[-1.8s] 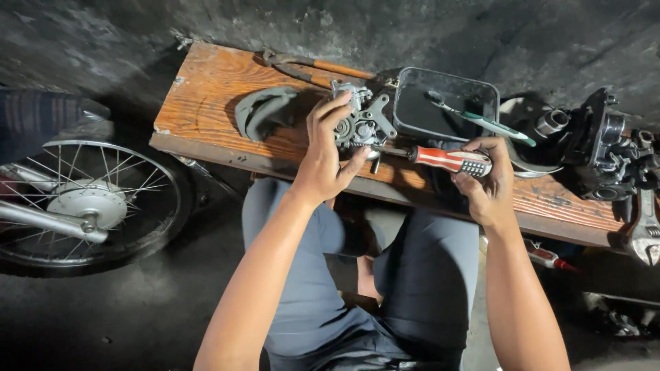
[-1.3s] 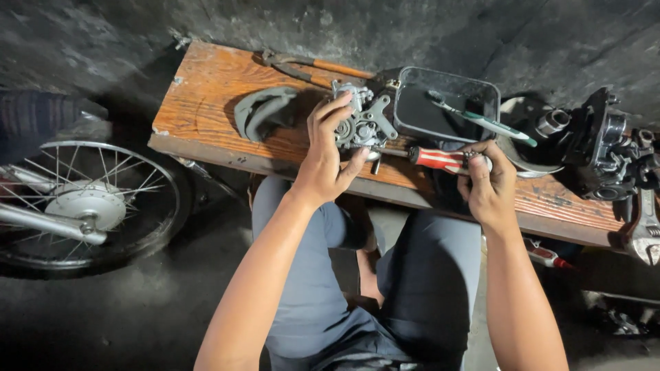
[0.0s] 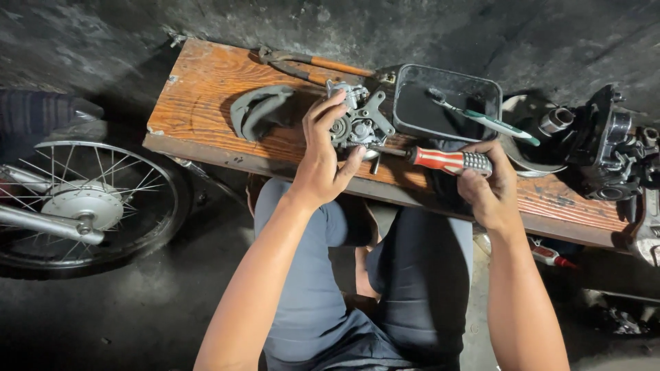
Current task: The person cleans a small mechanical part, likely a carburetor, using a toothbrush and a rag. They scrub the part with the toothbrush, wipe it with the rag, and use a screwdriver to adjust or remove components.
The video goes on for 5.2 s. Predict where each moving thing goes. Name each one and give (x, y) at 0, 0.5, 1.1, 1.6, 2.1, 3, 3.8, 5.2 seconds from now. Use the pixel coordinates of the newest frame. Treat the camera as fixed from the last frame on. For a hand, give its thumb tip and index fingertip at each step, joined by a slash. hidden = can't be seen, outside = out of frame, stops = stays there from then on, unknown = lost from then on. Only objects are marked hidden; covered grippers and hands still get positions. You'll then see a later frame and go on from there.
right hand: (467, 168)/(463, 154) (488, 159)/(472, 147) (470, 167)/(475, 142) (479, 161)/(458, 160) (469, 168)/(468, 151) (470, 169)/(466, 151) (486, 159)/(462, 154) (465, 171)/(462, 150)

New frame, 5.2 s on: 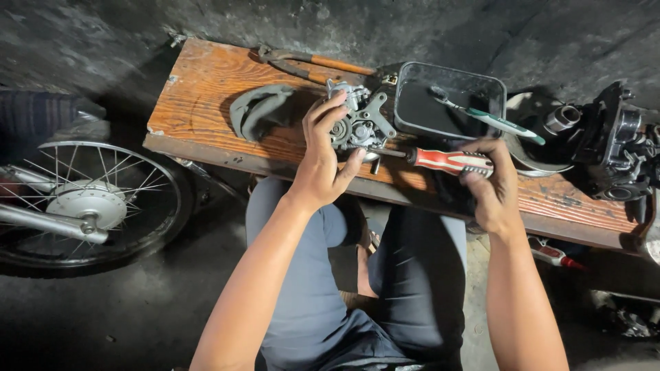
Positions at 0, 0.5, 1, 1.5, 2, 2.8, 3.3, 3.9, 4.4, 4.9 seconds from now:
left hand: (364, 148)/(351, 109) (365, 149)/(350, 109) (364, 147)/(349, 108) (364, 146)/(348, 107) (362, 144)/(348, 106) (372, 153)/(339, 103) (373, 153)/(341, 103) (380, 155)/(341, 101) (380, 157)/(342, 101) (378, 154)/(337, 99)
right hand: (467, 169)/(464, 148) (463, 172)/(458, 155) (470, 176)/(474, 145) (467, 168)/(466, 148) (444, 180)/(461, 148) (440, 172)/(438, 147) (446, 189)/(447, 151) (446, 159)/(431, 154) (441, 173)/(440, 145) (452, 178)/(458, 145)

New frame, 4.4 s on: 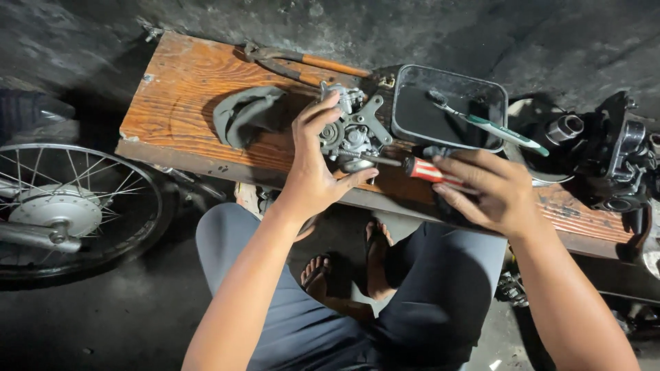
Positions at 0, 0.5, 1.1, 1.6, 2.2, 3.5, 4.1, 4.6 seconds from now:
right hand: (440, 188)/(440, 160) (452, 194)/(459, 160) (470, 156)/(457, 161) (468, 176)/(455, 159) (465, 184)/(475, 151) (460, 191)/(468, 164) (452, 186)/(464, 157) (461, 172)/(449, 168)

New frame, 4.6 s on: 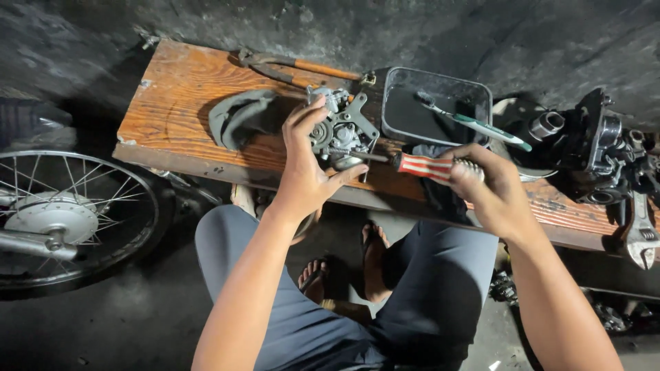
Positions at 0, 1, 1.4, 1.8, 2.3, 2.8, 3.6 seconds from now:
right hand: (453, 169)/(442, 166) (435, 190)/(433, 161) (427, 194)/(431, 162) (436, 168)/(423, 177) (426, 177)/(424, 153) (425, 173)/(426, 146) (428, 172)/(426, 149)

